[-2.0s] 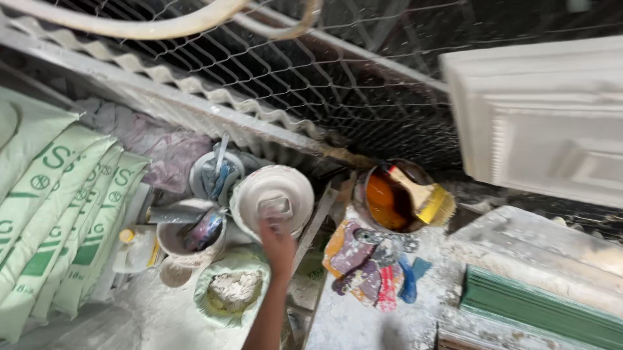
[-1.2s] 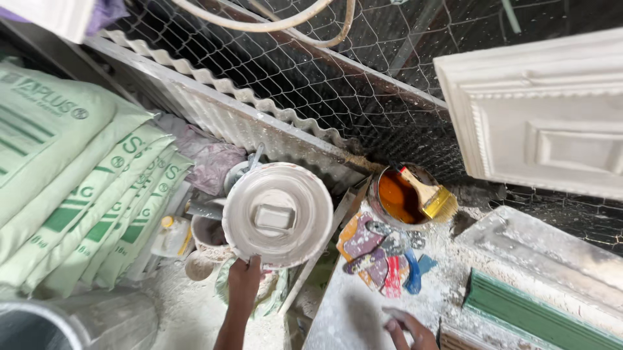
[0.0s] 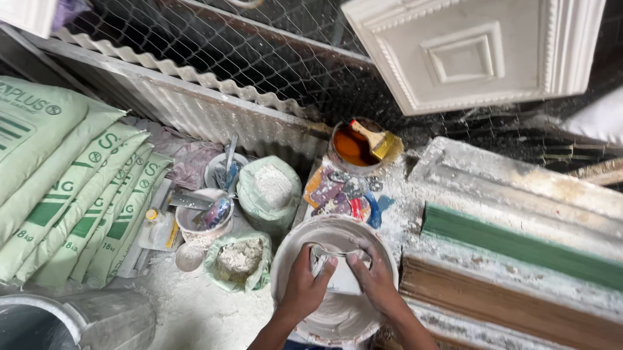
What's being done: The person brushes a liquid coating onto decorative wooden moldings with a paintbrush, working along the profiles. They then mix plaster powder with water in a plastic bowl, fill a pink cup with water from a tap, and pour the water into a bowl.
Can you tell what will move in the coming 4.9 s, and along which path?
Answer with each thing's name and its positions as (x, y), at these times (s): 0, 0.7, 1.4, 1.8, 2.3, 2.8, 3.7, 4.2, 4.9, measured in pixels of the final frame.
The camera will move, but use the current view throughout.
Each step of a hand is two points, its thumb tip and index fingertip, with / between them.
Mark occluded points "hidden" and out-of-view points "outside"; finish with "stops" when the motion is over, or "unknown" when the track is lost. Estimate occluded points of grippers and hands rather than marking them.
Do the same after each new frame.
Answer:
small black rectangular container: (338, 270) (336, 268) (332, 264) (342, 271) (340, 268) (343, 275) (276, 225) (241, 257) (255, 255)
left hand: (338, 260)/(325, 241) (321, 257)/(325, 248) (348, 278)/(313, 246) (346, 284)/(328, 252) (343, 268)/(325, 238) (336, 277)/(333, 247) (260, 238)/(254, 218) (242, 262)/(231, 251) (266, 264)/(258, 260)
right hand: (350, 257)/(358, 246) (355, 260)/(338, 254) (360, 258)/(329, 284) (349, 299)/(348, 251) (341, 295)/(351, 252) (355, 276)/(355, 249) (356, 255)/(363, 227) (364, 259)/(361, 249) (381, 286)/(401, 262)

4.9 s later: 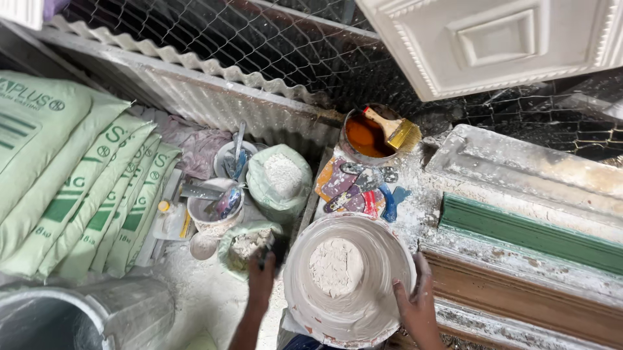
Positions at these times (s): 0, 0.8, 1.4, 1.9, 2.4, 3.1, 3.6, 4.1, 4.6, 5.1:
plaster-coated orange plastic bowl: (349, 279) (379, 291) (338, 261) (330, 246) (314, 267) (322, 283) (329, 294) (319, 289) (323, 287) (325, 290)
small black rectangular container: (267, 249) (378, 180) (355, 208) stops
left hand: (278, 257)/(270, 252) (359, 169)/(349, 175) (278, 255)/(302, 242) (251, 258)/(274, 234) (252, 255)/(273, 241) (290, 299)/(265, 272) (325, 239)/(312, 223) (292, 264)/(280, 234) (287, 231)/(292, 217) (298, 265)/(288, 239)
right hand: (396, 281)/(418, 256) (433, 313)/(433, 297) (373, 245)/(359, 234) (364, 217)/(347, 215) (353, 227)/(346, 217) (342, 216)/(345, 198) (372, 280)/(382, 257) (368, 235)/(364, 220) (344, 242)/(360, 212) (367, 238)/(375, 236)

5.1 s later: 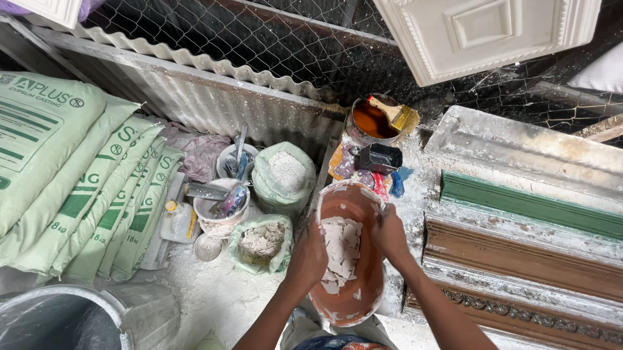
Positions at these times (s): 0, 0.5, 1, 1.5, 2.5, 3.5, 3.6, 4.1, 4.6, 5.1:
plaster-coated orange plastic bowl: (349, 253) (333, 250) (342, 243) (345, 246) (320, 244) (330, 241) (334, 234) (335, 235) (333, 240) (334, 243)
putty knife with purple handle: hidden hidden hidden (378, 180) (339, 230) (332, 245) (338, 242) hidden hidden hidden
left hand: (323, 231)/(312, 210) (286, 255)/(275, 232) (298, 251)/(269, 232) (317, 231)/(301, 219) (343, 245)/(333, 212) (328, 275)/(319, 260) (335, 263)/(330, 250) (341, 244)/(339, 250) (314, 225)/(313, 224) (342, 244)/(338, 244)
right hand: (377, 214)/(384, 213) (349, 216)/(356, 188) (337, 184)/(332, 169) (393, 197)/(378, 184) (356, 204)/(348, 194) (362, 207)/(346, 186) (360, 205)/(341, 184) (337, 198)/(325, 185) (328, 200)/(317, 190) (320, 206)/(307, 202)

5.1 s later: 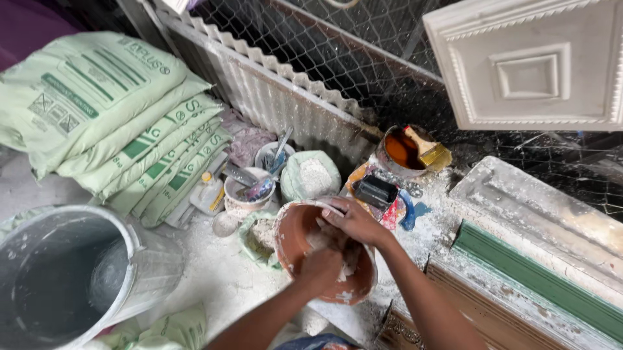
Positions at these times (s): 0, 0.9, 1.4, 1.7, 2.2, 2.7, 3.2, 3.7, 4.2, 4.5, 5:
plaster-coated orange plastic bowl: (326, 251) (324, 244) (326, 237) (329, 240) (336, 238) (427, 257) (299, 263) (258, 235) (265, 214) (276, 198) (252, 203)
putty knife with purple handle: hidden (337, 273) (307, 245) (305, 246) (300, 249) (344, 230) (355, 226) stops
left hand: (340, 260)/(336, 259) (326, 281)/(323, 267) (296, 267)/(297, 259) (292, 266)/(286, 266) (290, 248)/(287, 247) (336, 245)/(340, 232) (242, 267)/(266, 260) (211, 253)/(235, 249) (214, 211)/(226, 216) (261, 217)/(234, 187) (266, 219)/(254, 197)
right hand: (323, 212)/(315, 206) (335, 203)/(327, 194) (350, 199)/(344, 192) (349, 202)/(342, 190) (370, 205)/(367, 196) (475, 288)/(484, 280) (370, 247)/(358, 238) (300, 217)/(287, 220) (313, 204)/(299, 206) (312, 196)/(298, 195) (314, 196)/(299, 204)

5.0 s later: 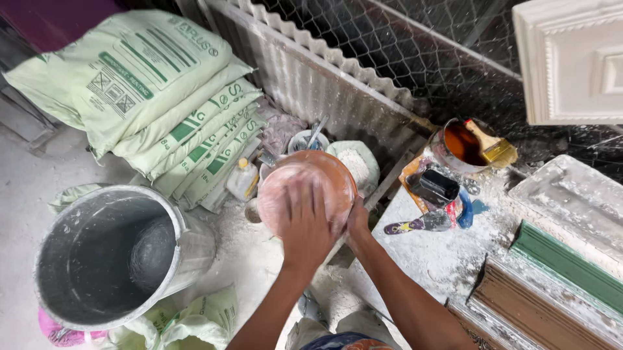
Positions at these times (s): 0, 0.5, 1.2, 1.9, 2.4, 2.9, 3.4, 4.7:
plaster-coated orange plastic bowl: (308, 194) (346, 198) (512, 233) (465, 284) (420, 271) (409, 270) (384, 258) (356, 251)
putty knife with purple handle: (419, 225) (419, 225) (419, 229) (448, 207) stops
wooden-handled paintbrush: (491, 145) (491, 145) (491, 145) (491, 145) (473, 134) (473, 136) (376, 152) (378, 275)
left hand: (337, 213)/(320, 190) (278, 195)/(297, 187) (398, 243)/(394, 228) (469, 147)/(459, 142) (479, 139)/(469, 133) (472, 144)/(478, 133) (363, 147)/(369, 141) (380, 264)/(370, 254)
right hand: (364, 189)/(346, 197) (404, 199)/(408, 182) (544, 284)/(543, 269) (512, 314)/(510, 300) (476, 304)/(463, 276) (463, 299)/(455, 277) (431, 264)/(432, 248) (409, 276)/(408, 237)

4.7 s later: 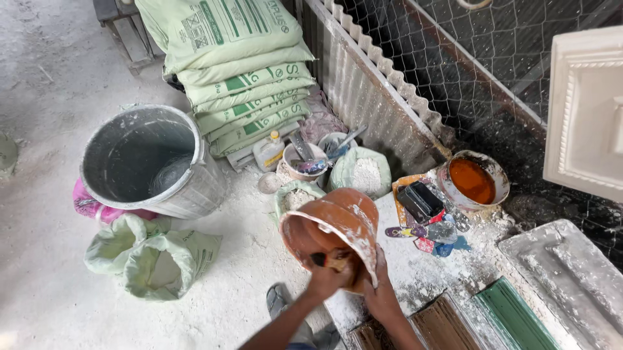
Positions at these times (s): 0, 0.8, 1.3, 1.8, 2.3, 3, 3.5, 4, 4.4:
plaster-coated orange plastic bowl: (329, 236) (334, 238) (327, 251) (335, 253) (327, 245) (331, 242) (330, 242) (323, 248) (325, 247)
wooden-handled paintbrush: (336, 262) (334, 229) (340, 240) (345, 249) (347, 247) (320, 234) (315, 237) (328, 268) (350, 256)
left hand: (345, 258)/(340, 246) (337, 213)/(343, 196) (342, 229)/(338, 221) (347, 232)/(353, 223) (339, 252)/(337, 243) (327, 230)/(327, 213) (309, 228)/(308, 220) (353, 254)/(349, 250) (339, 244)/(342, 240)
right hand: (367, 281)/(381, 245) (368, 208)/(365, 196) (335, 211)/(332, 202) (331, 209)/(328, 202) (331, 198)/(330, 193) (343, 194)/(337, 192) (346, 193)/(343, 189) (325, 200)/(323, 198) (331, 197)/(332, 194)

